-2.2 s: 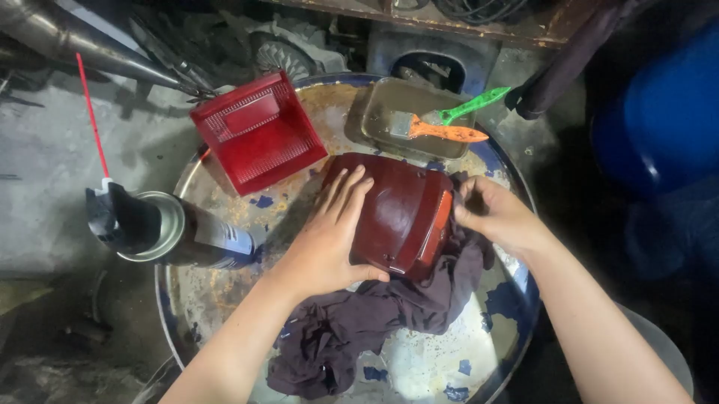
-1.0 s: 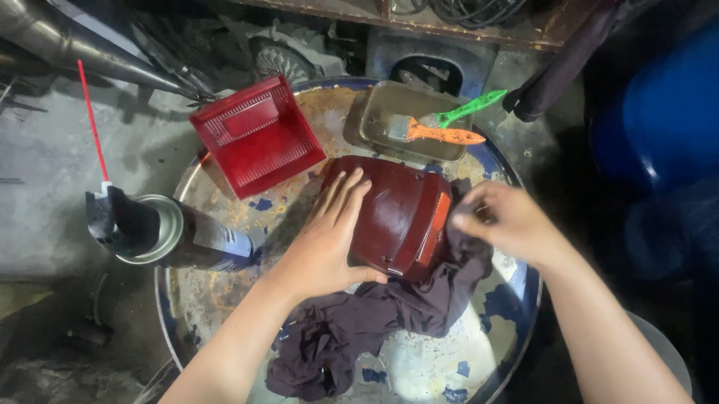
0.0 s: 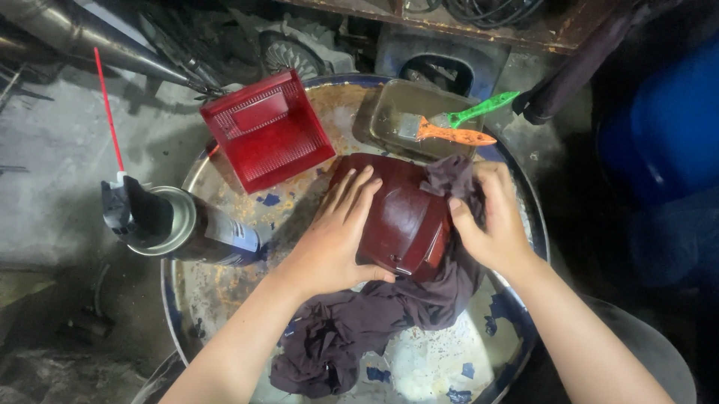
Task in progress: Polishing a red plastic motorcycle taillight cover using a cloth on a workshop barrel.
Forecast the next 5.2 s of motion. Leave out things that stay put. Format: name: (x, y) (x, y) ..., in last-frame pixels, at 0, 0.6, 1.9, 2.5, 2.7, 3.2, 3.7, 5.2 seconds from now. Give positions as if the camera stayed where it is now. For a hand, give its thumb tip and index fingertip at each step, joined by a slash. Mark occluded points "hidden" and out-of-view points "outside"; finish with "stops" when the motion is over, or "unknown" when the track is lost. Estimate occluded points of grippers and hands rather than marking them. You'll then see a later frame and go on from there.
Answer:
right hand: (455, 199)/(462, 177) (464, 184)/(469, 198) (463, 199)/(456, 171) (418, 296)/(457, 163) (416, 295)/(459, 162) (422, 296)/(460, 166) (458, 209)/(464, 177) (427, 241)/(450, 168)

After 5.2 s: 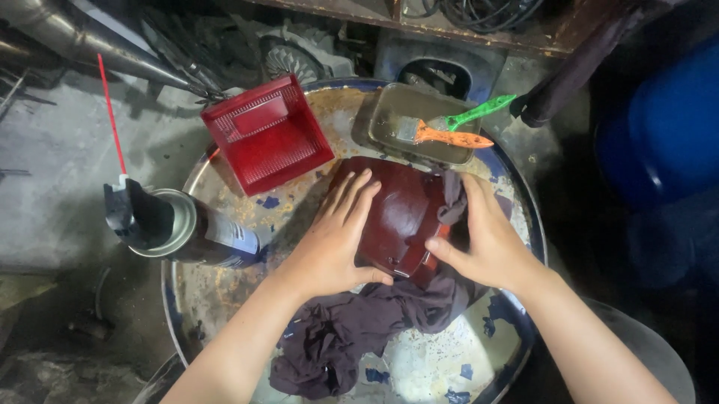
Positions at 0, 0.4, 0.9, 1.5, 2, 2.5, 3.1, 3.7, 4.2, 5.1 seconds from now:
right hand: (425, 242)/(447, 170) (474, 190)/(470, 197) (474, 198)/(469, 188) (429, 244)/(448, 175) (422, 297)/(452, 178) (425, 296)/(454, 185) (425, 294)/(454, 186) (423, 292)/(456, 184) (446, 271)/(462, 176) (445, 241)/(451, 181)

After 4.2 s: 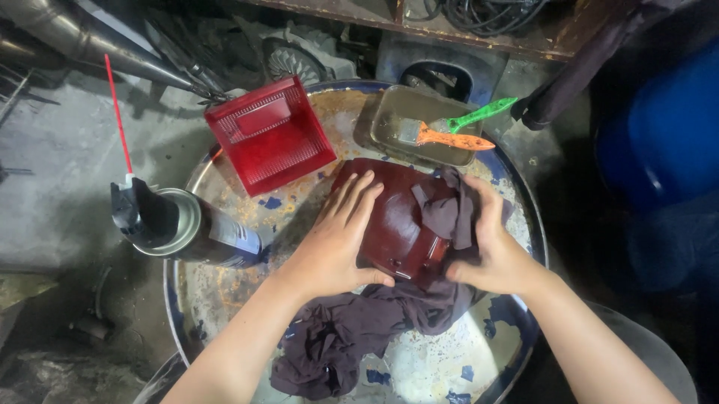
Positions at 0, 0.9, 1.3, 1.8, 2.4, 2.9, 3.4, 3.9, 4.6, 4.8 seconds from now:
right hand: (447, 271)/(464, 178) (447, 242)/(453, 183) (445, 243)/(453, 183) (445, 244)/(453, 183) (472, 213)/(461, 173) (460, 197)/(453, 169) (456, 200)/(452, 168) (452, 202)/(458, 181) (453, 206)/(456, 181) (443, 206)/(452, 178)

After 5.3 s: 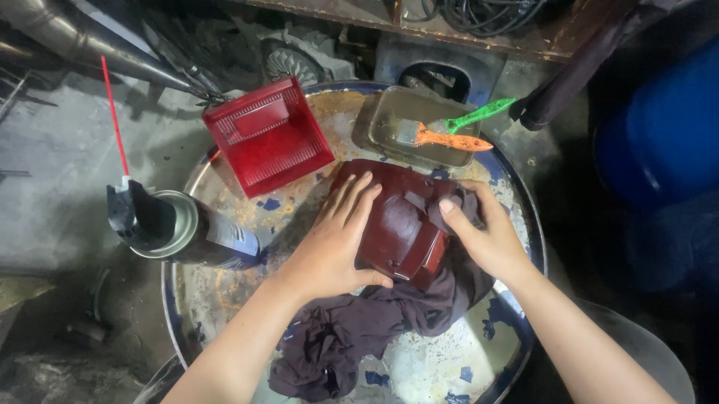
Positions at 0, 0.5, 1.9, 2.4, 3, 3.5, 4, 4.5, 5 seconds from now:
left hand: (387, 286)/(381, 187) (388, 287)/(380, 188) (386, 285)/(380, 188) (387, 290)/(380, 190) (386, 290)/(380, 190) (387, 289)/(379, 189) (384, 282)/(366, 183) stops
right hand: (439, 203)/(450, 184) (443, 206)/(456, 181) (443, 199)/(453, 176) (454, 210)/(458, 202) (436, 244)/(454, 196) (420, 273)/(449, 191) (411, 269)/(453, 178) (433, 251)/(448, 190) (416, 263)/(449, 166)

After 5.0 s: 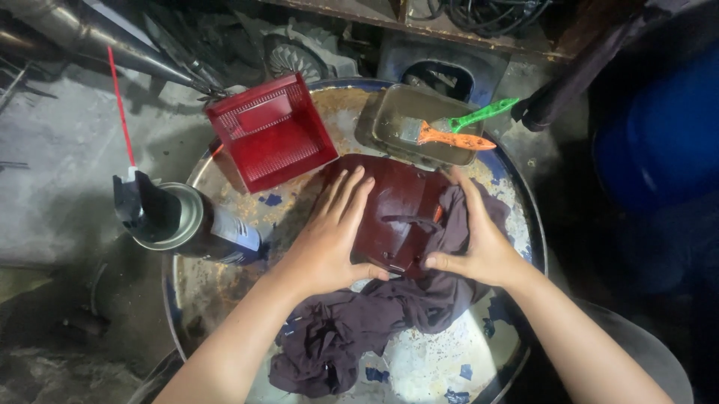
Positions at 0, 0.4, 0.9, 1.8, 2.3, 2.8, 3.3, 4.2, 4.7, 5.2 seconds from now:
right hand: (418, 261)/(452, 165) (418, 270)/(446, 170) (417, 271)/(449, 173) (411, 266)/(447, 176) (411, 269)/(446, 177) (409, 257)/(446, 177) (423, 240)/(448, 173) (446, 214)/(455, 183) (428, 243)/(450, 187) (424, 246)/(465, 183)

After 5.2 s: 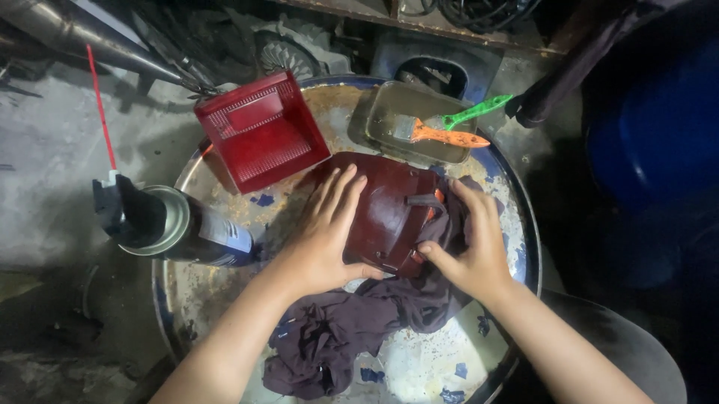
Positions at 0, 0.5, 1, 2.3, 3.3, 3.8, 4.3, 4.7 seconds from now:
right hand: (418, 244)/(458, 181) (418, 244)/(448, 184) (403, 274)/(447, 179) (452, 208)/(446, 181) (428, 230)/(448, 199) (426, 236)/(447, 194) (430, 233)/(452, 188) (430, 234)/(447, 200)

